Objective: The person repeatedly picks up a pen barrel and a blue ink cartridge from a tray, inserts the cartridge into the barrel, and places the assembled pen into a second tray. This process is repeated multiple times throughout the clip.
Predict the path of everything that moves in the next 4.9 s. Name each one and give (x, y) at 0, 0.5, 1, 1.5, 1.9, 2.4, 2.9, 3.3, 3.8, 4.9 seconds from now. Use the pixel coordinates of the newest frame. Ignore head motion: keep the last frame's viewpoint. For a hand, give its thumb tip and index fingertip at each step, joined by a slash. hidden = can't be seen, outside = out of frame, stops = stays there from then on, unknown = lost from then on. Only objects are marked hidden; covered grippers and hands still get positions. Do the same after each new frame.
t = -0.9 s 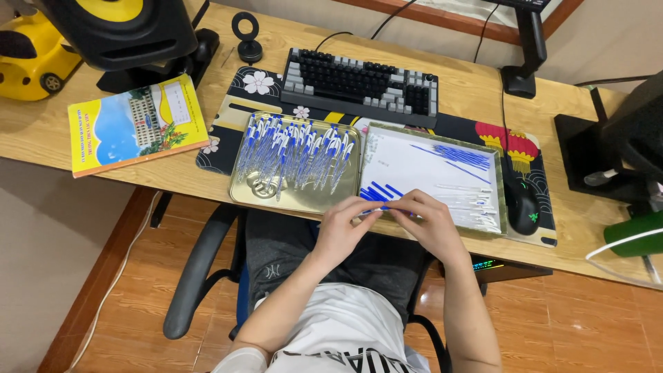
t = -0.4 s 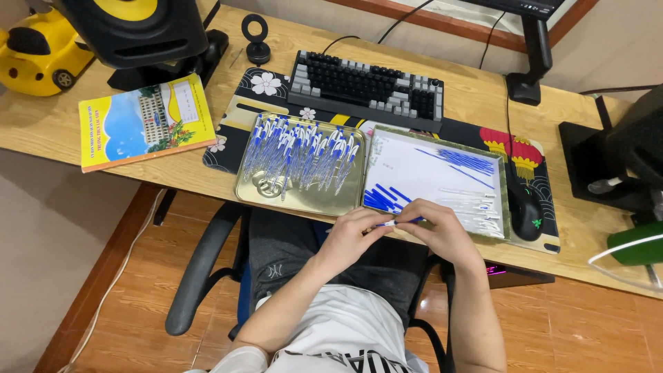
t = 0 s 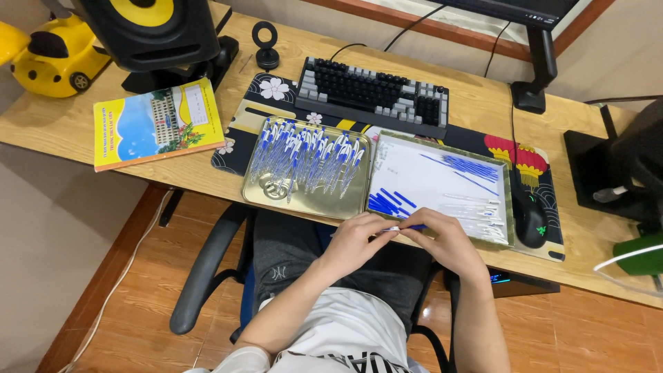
blue and white pen: (394, 229) (377, 223) (362, 217) (349, 216) (343, 232) (368, 194) (381, 197) (374, 195) (375, 198) hidden
black computer mouse: (529, 220) (529, 220) (525, 204) (527, 208) (523, 202) (524, 203) (531, 207) stops
left hand: (393, 233)/(399, 224) (405, 239)/(408, 231) (366, 224)/(369, 195) (351, 218)/(357, 208) (340, 213)/(334, 187) (365, 187)/(383, 182) (390, 191)/(371, 158) (382, 189)/(357, 150) (384, 192)/(368, 158) (302, 146)/(291, 149)
right hand: (402, 234)/(399, 227) (400, 240)/(404, 187) (517, 205)/(542, 194) (520, 208)/(534, 197) (514, 204)/(524, 190) (514, 206)/(526, 190) (522, 212)/(539, 197) (525, 212)/(552, 201) (524, 212)/(548, 201) (523, 210)/(547, 203)

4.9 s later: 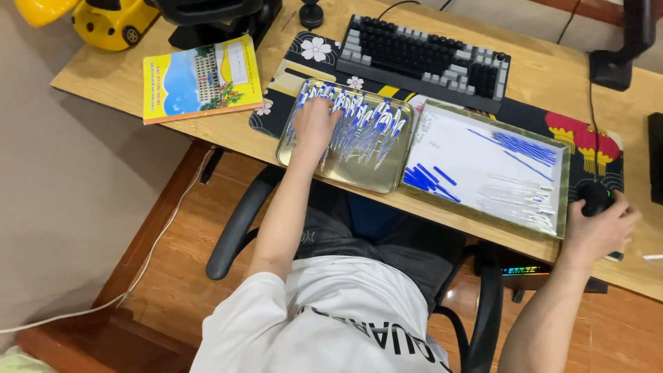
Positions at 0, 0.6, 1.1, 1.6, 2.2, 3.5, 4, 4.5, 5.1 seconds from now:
black computer mouse: (595, 200) (594, 214) stops
clear pen barrel with white clip: hidden hidden (510, 188) (421, 196) (375, 180) (388, 182) (396, 191) (390, 198) (388, 193)
left hand: (343, 114)/(331, 116) (387, 157)/(390, 153) (408, 170)/(410, 169) (408, 178)/(412, 174) (383, 176)/(383, 163) (386, 188)/(398, 177) (398, 195)/(403, 186) (404, 204)/(399, 198) (397, 198)/(395, 193)
right hand: (585, 202)/(616, 197) (515, 194)/(515, 188) (506, 189)/(506, 185) (435, 182)/(428, 174) (442, 174)/(440, 165) (431, 145)/(429, 137) (430, 160)/(424, 152) (409, 200)/(405, 193) (407, 205)/(400, 201)

